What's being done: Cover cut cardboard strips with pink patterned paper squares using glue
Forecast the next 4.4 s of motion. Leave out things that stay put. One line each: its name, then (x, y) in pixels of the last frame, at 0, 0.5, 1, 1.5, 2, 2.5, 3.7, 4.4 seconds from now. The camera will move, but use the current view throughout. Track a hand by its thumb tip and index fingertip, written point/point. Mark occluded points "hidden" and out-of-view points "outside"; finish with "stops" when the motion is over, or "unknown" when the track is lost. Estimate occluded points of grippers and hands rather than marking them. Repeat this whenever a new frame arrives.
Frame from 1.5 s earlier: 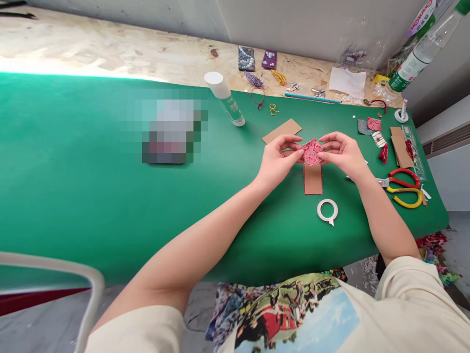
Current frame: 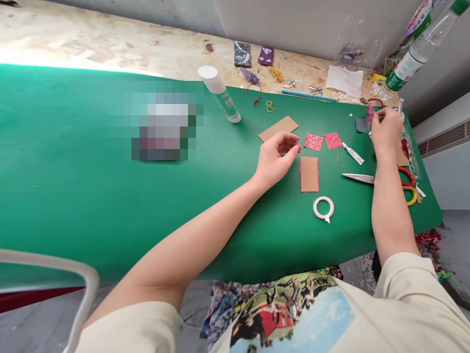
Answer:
pink patterned paper square: (371, 115) (306, 140) (304, 146) (308, 152) (310, 155) (308, 153) (305, 146) (307, 153)
left hand: (300, 150)/(299, 143) (304, 138)/(298, 136) (305, 148)/(294, 140) (306, 152)/(300, 143) (306, 153)/(300, 142) (302, 150)/(298, 141) (304, 155)/(296, 141) (306, 156)/(304, 148)
right hand: (376, 115)/(372, 117) (315, 152)/(319, 155) (316, 140)/(320, 136) (311, 147)/(319, 136) (311, 150)/(318, 137) (313, 149)/(319, 135) (313, 149)/(321, 133) (310, 147)/(314, 136)

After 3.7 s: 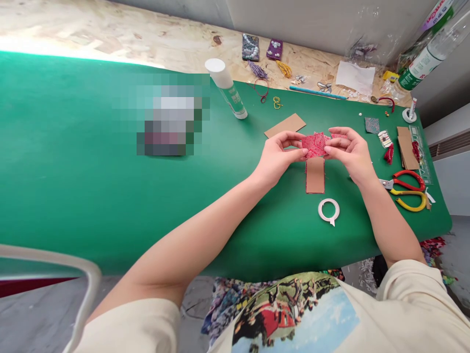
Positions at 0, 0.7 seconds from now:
left hand: (312, 155)/(304, 140) (314, 157)/(311, 148)

